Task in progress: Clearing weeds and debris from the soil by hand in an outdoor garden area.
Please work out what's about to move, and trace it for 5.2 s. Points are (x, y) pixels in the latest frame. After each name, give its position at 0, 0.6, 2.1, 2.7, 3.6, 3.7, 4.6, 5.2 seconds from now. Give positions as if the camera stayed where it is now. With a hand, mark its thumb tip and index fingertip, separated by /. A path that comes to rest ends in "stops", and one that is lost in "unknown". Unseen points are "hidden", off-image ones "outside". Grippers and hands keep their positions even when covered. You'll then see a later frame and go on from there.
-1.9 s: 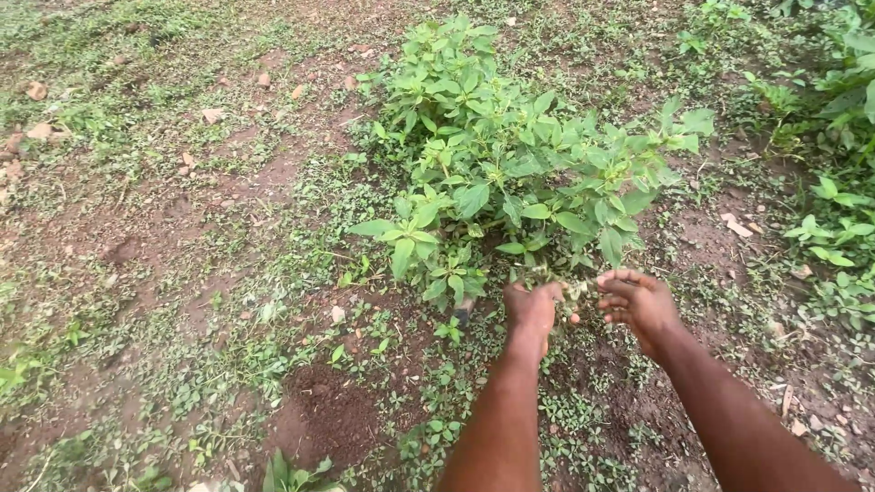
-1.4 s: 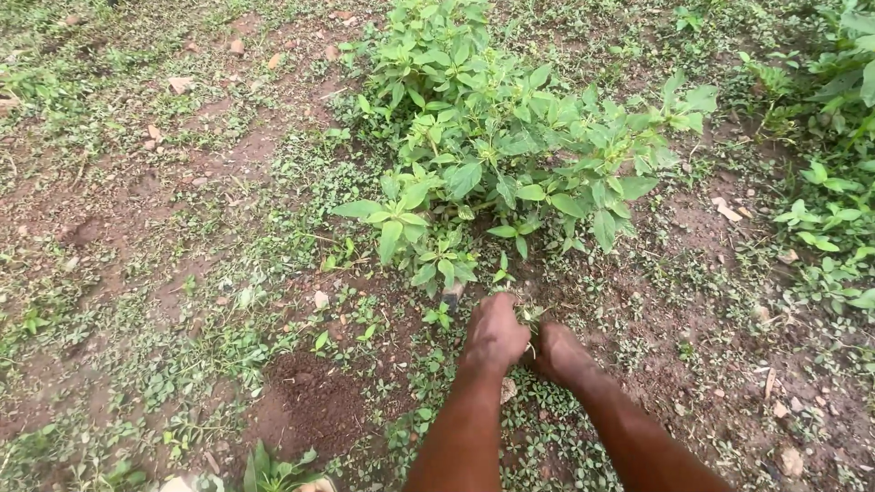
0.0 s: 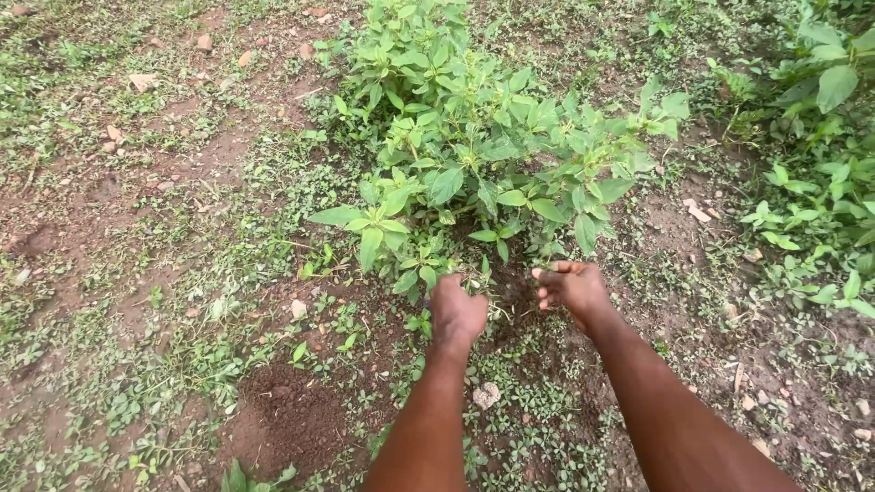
bunch of pulled weeds: (480, 290) (533, 288) (505, 286) (502, 289) (502, 285) (504, 285) (517, 308) (522, 302)
left hand: (474, 306)/(456, 276) (523, 286)/(513, 283) (502, 286)/(468, 275) (500, 289)/(464, 276) (498, 291)/(462, 275) (499, 289)/(465, 276) (500, 328)/(504, 310) (507, 321)/(505, 297)
right hand: (543, 272)/(540, 273) (567, 279)/(563, 282) (534, 324)/(525, 329) (527, 326)/(519, 342) (538, 327)/(542, 328) (559, 328)/(548, 332) (558, 304)/(567, 305) (558, 296)/(562, 300)

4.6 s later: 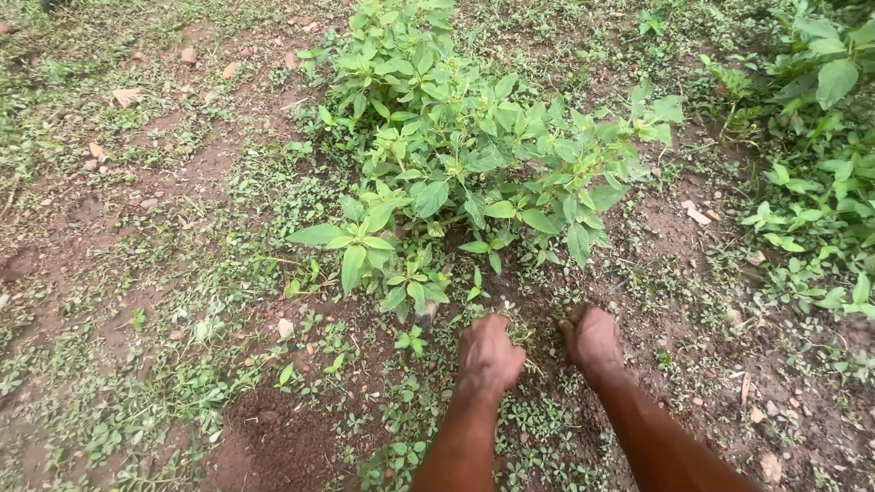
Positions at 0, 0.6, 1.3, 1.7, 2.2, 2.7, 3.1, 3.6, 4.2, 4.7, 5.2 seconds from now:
bunch of pulled weeds: (517, 331) (522, 324) (526, 324) (541, 310) (521, 312) (518, 308) (509, 306) (504, 285) (581, 223) (645, 248) (615, 243)
left hand: (500, 352)/(504, 332) (508, 345)/(504, 318) (513, 349)/(511, 322) (524, 324)/(527, 298) (507, 325)/(501, 300) (505, 330)/(503, 303) (502, 329)/(494, 304) (499, 299)/(483, 283) (532, 222)/(493, 206) (609, 273)/(579, 241) (610, 257)/(584, 233)
right hand: (561, 323)/(570, 324) (560, 314)/(564, 319) (576, 324)/(579, 339) (583, 306)/(576, 311) (559, 296)/(563, 302) (561, 273)/(558, 288) (518, 293)/(526, 288) (557, 262)/(554, 264) (615, 238)/(612, 237) (677, 260)/(670, 256) (674, 220)/(664, 249)

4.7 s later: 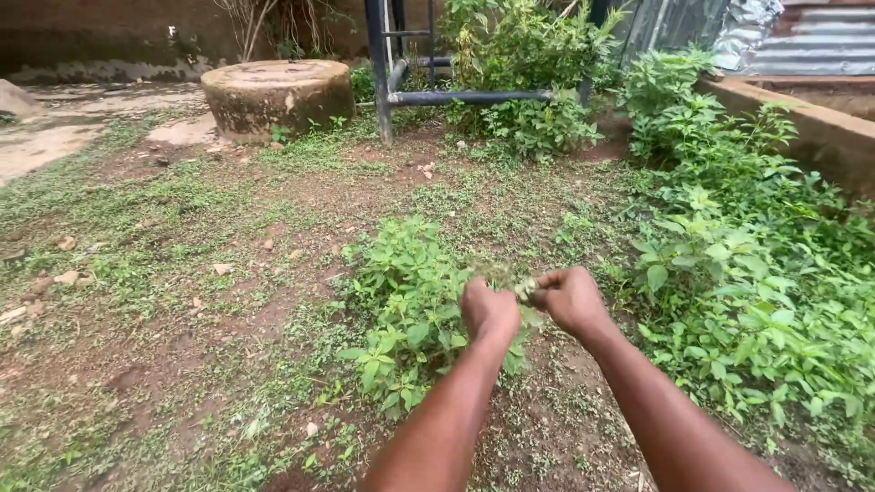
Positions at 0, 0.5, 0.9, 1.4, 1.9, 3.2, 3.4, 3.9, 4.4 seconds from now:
bunch of pulled weeds: (520, 291) (517, 296) (536, 278) (543, 289) (558, 289) hidden hidden hidden hidden
left hand: (503, 298)/(494, 289) (519, 305)/(511, 298) (513, 272)/(539, 280) (500, 257)/(526, 274) (510, 266)/(519, 267) (528, 262)/(558, 275) (560, 270)/(572, 284) (565, 241)/(563, 252) (543, 335)/(539, 290)
right hand: (535, 297)/(533, 296) (531, 281)/(531, 294) (543, 271)/(540, 253) (537, 269)/(539, 266) (560, 255)/(558, 261) (557, 266)/(533, 289) (581, 271)/(553, 292) (582, 263)/(568, 270) (506, 328)/(539, 283)

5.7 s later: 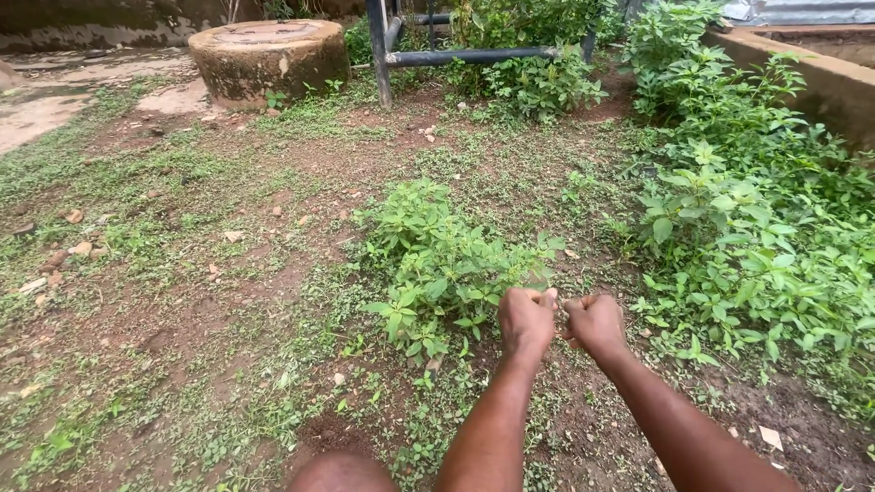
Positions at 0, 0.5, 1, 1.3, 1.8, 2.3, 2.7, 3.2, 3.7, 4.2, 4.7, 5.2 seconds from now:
bunch of pulled weeds: hidden hidden (520, 387) (520, 387) (520, 387) (514, 375) (511, 319) (498, 346) (478, 355) (478, 352) (499, 350) (499, 335)
left hand: (549, 297)/(552, 305) (552, 319)/(536, 295) (528, 336)/(517, 331) (504, 350)/(500, 347) (490, 368)/(492, 366) (489, 366)/(494, 366) (479, 344)/(517, 358) (478, 339)/(504, 349) (474, 360)/(482, 371) (478, 356)/(489, 364) (477, 358)/(478, 366) (490, 352)/(508, 354)
right hand: (568, 302)/(567, 321) (556, 341)/(561, 329) (562, 372)/(560, 354) (547, 392)/(550, 377) (524, 422)/(514, 387) (546, 387)/(527, 380) (524, 339)/(511, 331) (513, 356)/(488, 320) (519, 394)/(517, 379) (508, 423)/(509, 422) (529, 365)/(519, 363) (507, 356)/(501, 339)

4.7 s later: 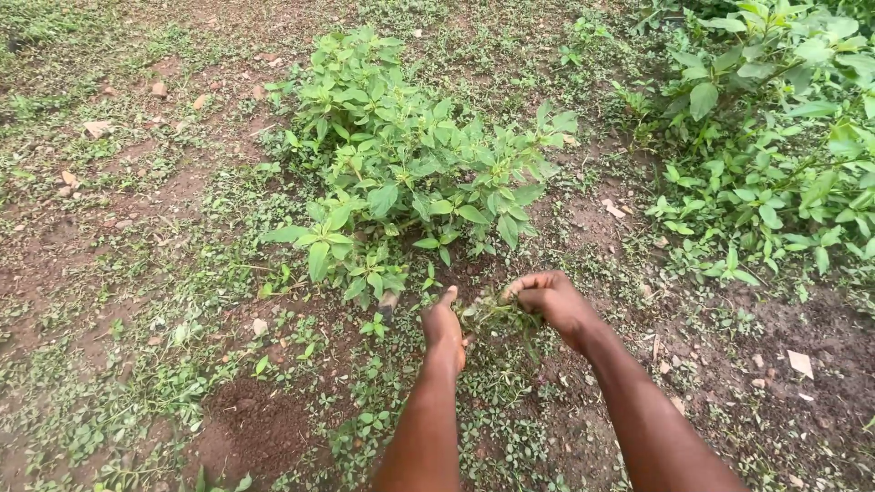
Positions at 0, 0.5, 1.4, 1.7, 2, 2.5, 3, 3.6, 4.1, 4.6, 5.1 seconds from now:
bunch of pulled weeds: (485, 314) (488, 298) (459, 328) (461, 328) (454, 321) (454, 306) (462, 316) (441, 300) (428, 293) (441, 292) (537, 218)
left hand: (451, 292)/(452, 299) (467, 286)/(491, 286) (464, 290)/(465, 305) (471, 290)/(471, 304) (461, 292)/(466, 304) (440, 281)/(466, 298) (482, 293)/(478, 294) (444, 303)/(451, 292) (446, 304)/(451, 290) (439, 294)/(445, 280) (506, 213)/(514, 205)
right hand: (519, 301)/(506, 301) (492, 296)/(483, 273) (503, 368)/(509, 336) (509, 395)/(503, 384) (518, 361)/(511, 358) (490, 270)/(487, 264) (497, 300)/(486, 271) (475, 346)/(485, 302) (482, 341)/(472, 339) (489, 281)/(484, 267) (518, 235)/(529, 206)

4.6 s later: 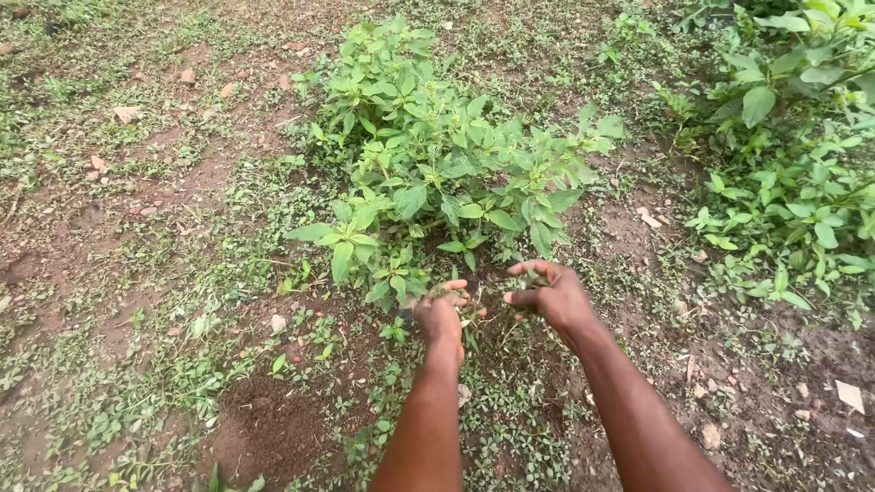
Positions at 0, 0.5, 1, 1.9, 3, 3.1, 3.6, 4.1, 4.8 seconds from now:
bunch of pulled weeds: (468, 309) (553, 250) (510, 291) (477, 317) (503, 332) (506, 335) (528, 342) (512, 339) (506, 337)
left hand: (459, 303)/(466, 289) (535, 225)/(544, 216) (511, 294)/(519, 268) (480, 311)/(489, 296) (507, 319)/(512, 307) (507, 322)/(513, 315) (534, 332)/(495, 323) (517, 330)/(503, 320) (512, 325)/(472, 317)
right hand: (513, 294)/(509, 279) (548, 249)/(561, 219) (527, 297)/(528, 255) (524, 342)/(522, 334) (584, 317)/(581, 306) (577, 341)/(577, 330) (584, 354)/(577, 352) (562, 355)/(561, 349) (551, 342)/(543, 339)

